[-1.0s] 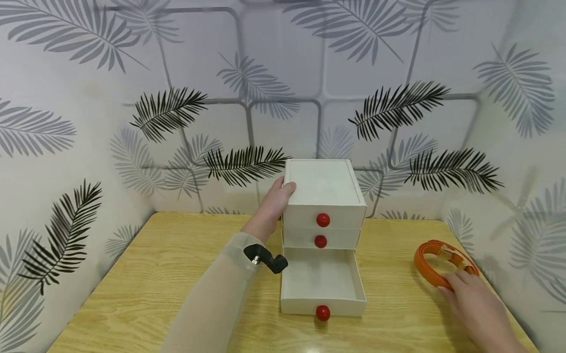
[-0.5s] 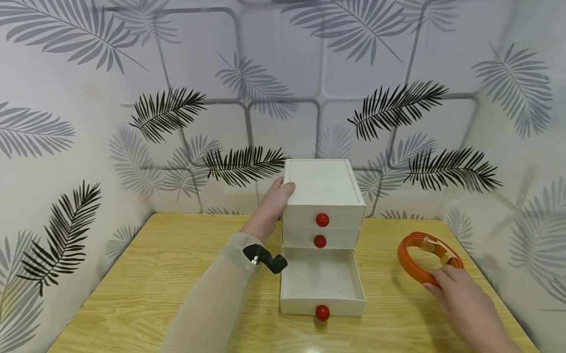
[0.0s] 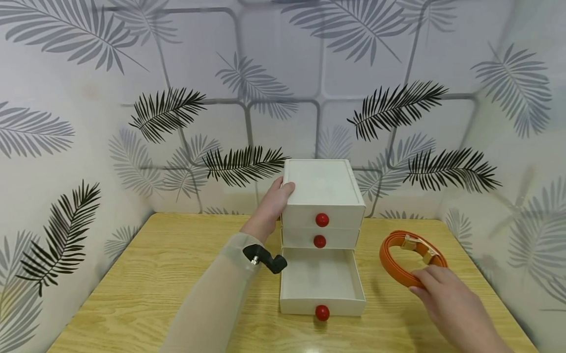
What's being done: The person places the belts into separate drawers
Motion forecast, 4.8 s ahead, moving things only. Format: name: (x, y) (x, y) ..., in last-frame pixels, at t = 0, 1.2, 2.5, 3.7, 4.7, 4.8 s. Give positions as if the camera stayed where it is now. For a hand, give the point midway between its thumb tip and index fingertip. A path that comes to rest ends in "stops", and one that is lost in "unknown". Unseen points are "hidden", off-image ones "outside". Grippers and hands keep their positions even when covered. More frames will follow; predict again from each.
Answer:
coiled orange belt: (413, 260) (374, 274) (343, 277) (329, 273) (319, 270) (319, 270)
right hand: (399, 276) (368, 291) (341, 288) (328, 278) (317, 273) (316, 273)

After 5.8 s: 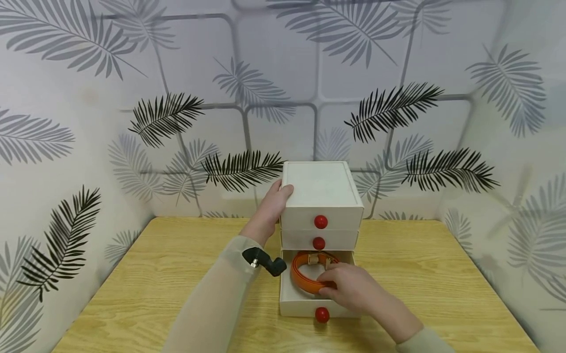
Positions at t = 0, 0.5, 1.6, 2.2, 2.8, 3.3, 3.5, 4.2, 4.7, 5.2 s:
right hand: (317, 281) (316, 282) (320, 275) (320, 275) (323, 282) (326, 286) (326, 288) (324, 299) (321, 309) (321, 313)

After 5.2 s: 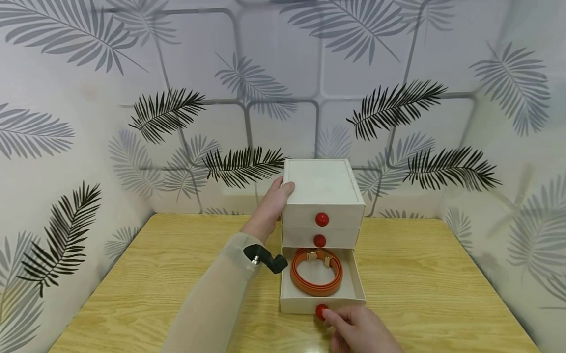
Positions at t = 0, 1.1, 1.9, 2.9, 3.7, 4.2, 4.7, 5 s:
white drawer with red knob: (322, 285) (322, 285) (322, 285) (322, 278) (319, 270) (319, 267) (319, 264) (319, 262)
right hand: (321, 310) (319, 312) (319, 310) (319, 297) (318, 286) (317, 278) (317, 272) (317, 269)

